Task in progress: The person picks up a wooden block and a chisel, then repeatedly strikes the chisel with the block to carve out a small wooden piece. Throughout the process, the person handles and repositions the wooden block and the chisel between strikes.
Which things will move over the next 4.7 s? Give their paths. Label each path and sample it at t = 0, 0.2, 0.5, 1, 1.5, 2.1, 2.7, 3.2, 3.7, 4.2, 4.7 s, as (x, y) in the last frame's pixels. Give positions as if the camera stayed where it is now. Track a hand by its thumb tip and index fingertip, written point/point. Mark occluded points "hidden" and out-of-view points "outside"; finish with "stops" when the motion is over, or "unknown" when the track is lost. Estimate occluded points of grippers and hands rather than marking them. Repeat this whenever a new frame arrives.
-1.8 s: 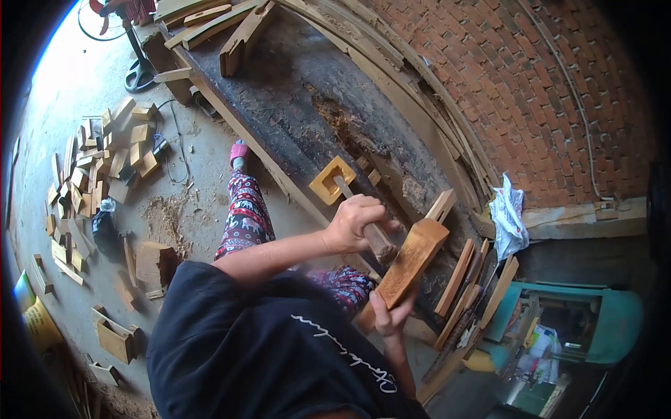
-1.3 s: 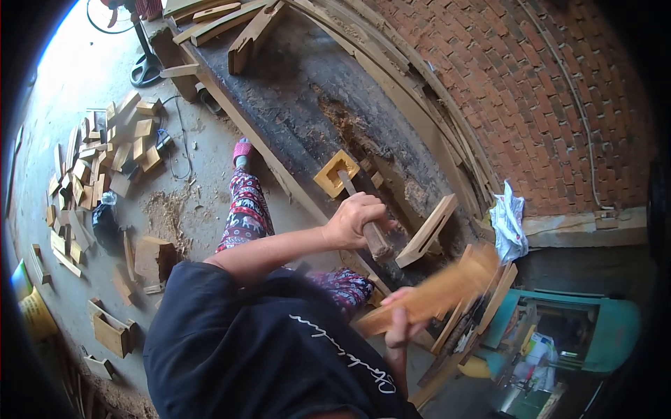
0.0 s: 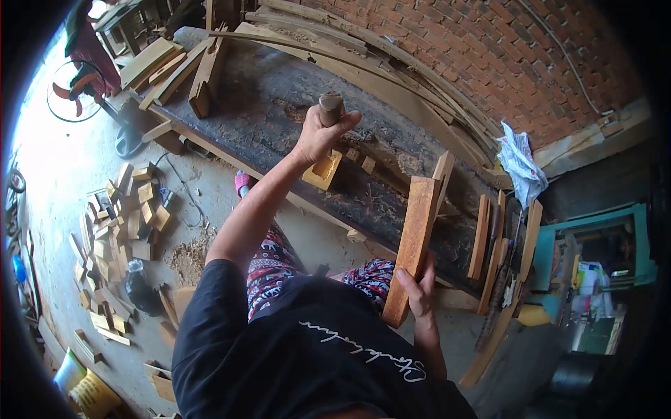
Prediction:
long brown wooden block: (413, 247) (416, 247) (415, 241) (419, 212) (431, 119) (422, 165) (486, 131) (485, 129) (474, 137) (512, 215) (490, 243)
wooden-handled chisel: (328, 128) (335, 127) (332, 132) (330, 129) (344, 117) (345, 115) (334, 122) (363, 128) (365, 144) (372, 173) (377, 180)
small yellow hollowed wooden piece: (322, 169) (325, 169) (325, 169) (325, 169) (325, 169) (321, 170) (324, 168) (323, 167) (335, 167) (317, 166) (301, 161)
left hand: (354, 115)/(338, 119) (364, 119)/(352, 125) (358, 124)/(341, 135) (356, 116)/(339, 129) (366, 114)/(357, 121) (370, 108)/(358, 117) (362, 115)/(349, 124) (389, 128)/(377, 129) (390, 152)/(382, 151) (387, 178)/(386, 165) (394, 188)/(390, 177)
right hand: (401, 270)/(414, 245) (403, 270)/(415, 244) (404, 265)/(416, 240) (408, 241)/(424, 210) (423, 147)/(436, 107) (418, 196)/(425, 159) (476, 146)/(490, 107) (476, 138)/(474, 98) (449, 154)/(458, 118) (495, 233)/(482, 212) (444, 250)/(446, 231)

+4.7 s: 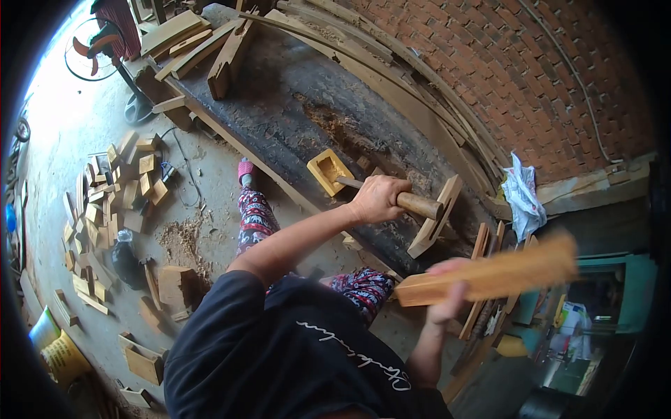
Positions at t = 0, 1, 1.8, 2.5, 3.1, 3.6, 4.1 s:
long brown wooden block: (489, 277) (483, 278) (439, 270) (515, 297) (417, 241) (468, 272) (429, 241)
wooden-handled chisel: (388, 195) (379, 188) (371, 201) (366, 186) (361, 184) (380, 205) (376, 195)
left hand: (403, 206)/(401, 194) (395, 201)/(388, 191) (383, 216)/(386, 205) (383, 199)/(378, 187) (378, 198)/(375, 188) (389, 220)/(394, 208) (390, 209)/(388, 197)
right hand: (444, 277)/(448, 257) (429, 279)/(445, 255) (414, 289)/(441, 263) (477, 297)/(497, 265) (399, 269)/(422, 245) (438, 288)/(463, 259) (423, 275)/(427, 260)

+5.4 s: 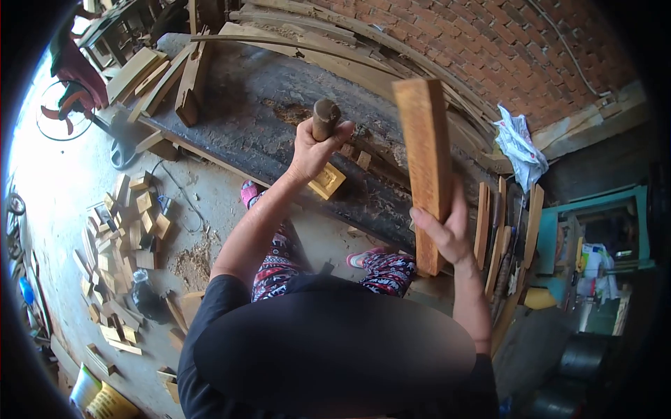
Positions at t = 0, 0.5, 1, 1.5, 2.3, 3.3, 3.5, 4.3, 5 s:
long brown wooden block: (427, 170) (382, 127) (407, 108) (427, 70) (371, 69) (383, 122) (438, 130) (446, 93) (419, 88)
wooden-handled chisel: (323, 130) (318, 125) (319, 115) (306, 116) (312, 115) (295, 125) (307, 129) (327, 127) (318, 124)
left hand: (351, 127)/(341, 134) (344, 119)/(336, 129) (345, 109)/(339, 119) (329, 102)/(317, 115) (334, 104)/(320, 114) (317, 109)/(302, 123) (332, 117)/(316, 132) (353, 127)/(340, 135) (344, 121)/(331, 130)
right hand: (416, 211)/(433, 172) (391, 160)/(405, 110) (395, 135)/(410, 100) (389, 84)/(404, 28) (365, 117)/(385, 73) (384, 159)/(400, 120) (430, 180)/(439, 141) (419, 120)/(428, 65) (407, 125)/(424, 76)

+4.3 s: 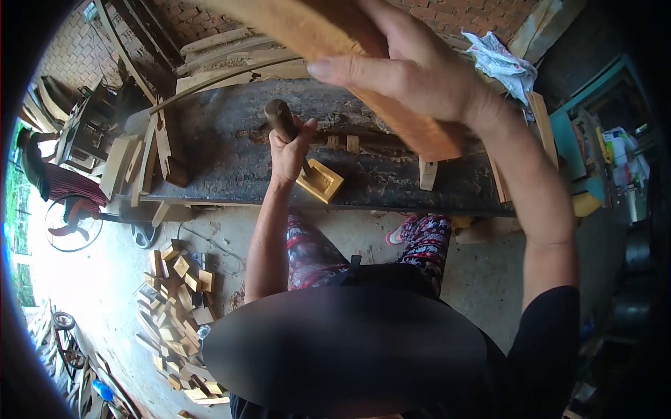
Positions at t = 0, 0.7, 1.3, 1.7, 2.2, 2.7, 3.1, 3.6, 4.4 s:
long brown wooden block: (341, 52) (317, 63) (428, 97) (461, 80) (404, 69) (369, 126) (419, 121) (421, 141) (506, 101)
wooden-handled chisel: (288, 134) (279, 136) (279, 138) (294, 134) (303, 132) (299, 133) (286, 138) (269, 136) (311, 146)
small yellow hollowed wooden piece: (320, 180) (320, 180) (320, 180) (320, 180) (320, 180) (320, 180) (311, 181) (310, 180) (299, 182)
left hand: (312, 123)/(304, 135) (300, 121)/(293, 135) (299, 121)/(291, 137) (316, 120)/(312, 135) (328, 123)/(320, 137) (324, 121)/(318, 129) (302, 116)/(296, 130) (284, 114)/(283, 125) (332, 124)/(320, 125)
right hand: (319, 95)/(317, 37) (317, 106)/(323, 48) (425, 141)/(425, 108) (438, 97)/(437, 50) (358, 98)/(348, 50) (378, 158)/(380, 112) (421, 158)/(420, 135) (419, 173)/(418, 148) (498, 117)/(463, 93)

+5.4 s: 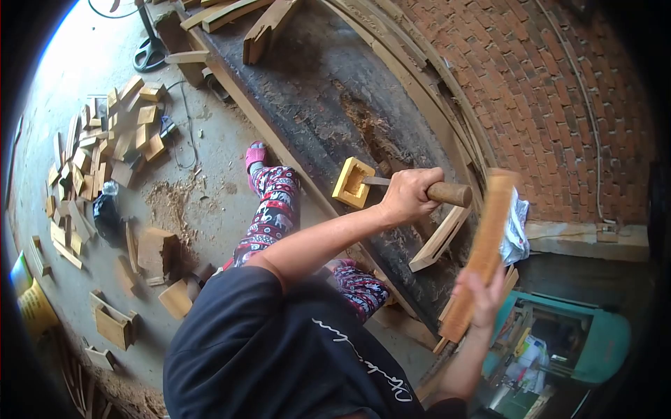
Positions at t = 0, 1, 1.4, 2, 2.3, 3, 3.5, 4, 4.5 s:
long brown wooden block: (482, 253) (526, 296) (457, 242) (405, 279) (418, 284) (450, 280) (538, 331) (451, 268) (466, 272)
wooden-handled chisel: (415, 189) (412, 200) (403, 193) (367, 129) (374, 126) (394, 146) (412, 191) (409, 201) (405, 178)
small yellow hollowed wooden piece: (353, 182) (353, 172) (347, 159) (363, 167) (362, 166) (369, 190) (359, 182) (347, 171) (347, 171)
left hand: (442, 196)/(434, 186) (433, 217)/(431, 205) (421, 214)/(422, 201) (398, 117)/(381, 131) (403, 117)/(387, 130) (423, 152)/(405, 159) (436, 205)/(436, 196) (433, 217)/(426, 205) (428, 190)/(421, 181)
right hand: (482, 276)/(483, 261) (480, 297)/(487, 269) (430, 272)/(447, 250) (391, 292)/(406, 278) (401, 296)/(418, 280) (427, 297)/(447, 279) (499, 325)/(525, 291) (434, 299)/(455, 271) (428, 291)/(465, 267)

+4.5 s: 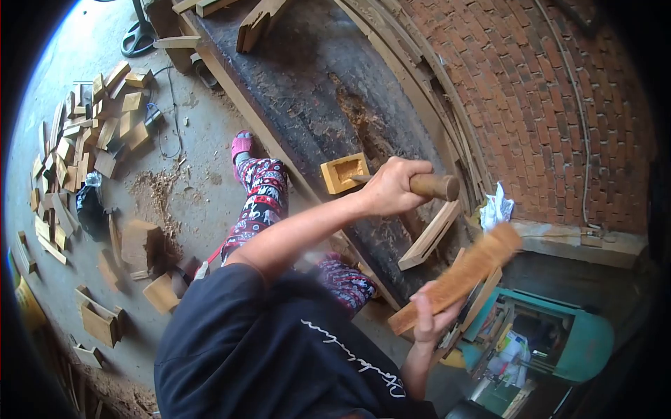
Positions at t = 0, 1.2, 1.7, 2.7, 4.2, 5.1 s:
long brown wooden block: (459, 278) (463, 288) (474, 314) (457, 305) (452, 312) (444, 283)
wooden-handled chisel: (405, 183) (421, 224) (418, 226) (417, 242) (407, 237) (406, 222)
small yellow hollowed wooden piece: (345, 173) (360, 208) (362, 208) (362, 208) (356, 188) (356, 184)
left hand: (428, 197)/(420, 187) (445, 234)/(438, 224) (440, 237)/(437, 226) (430, 258)/(434, 248) (423, 255)/(429, 247) (426, 240)/(424, 229)
right hand: (422, 296)/(458, 272) (440, 312)/(467, 288) (440, 326)/(462, 302) (435, 323)/(460, 299) (429, 326)/(456, 300) (424, 309)/(439, 288)

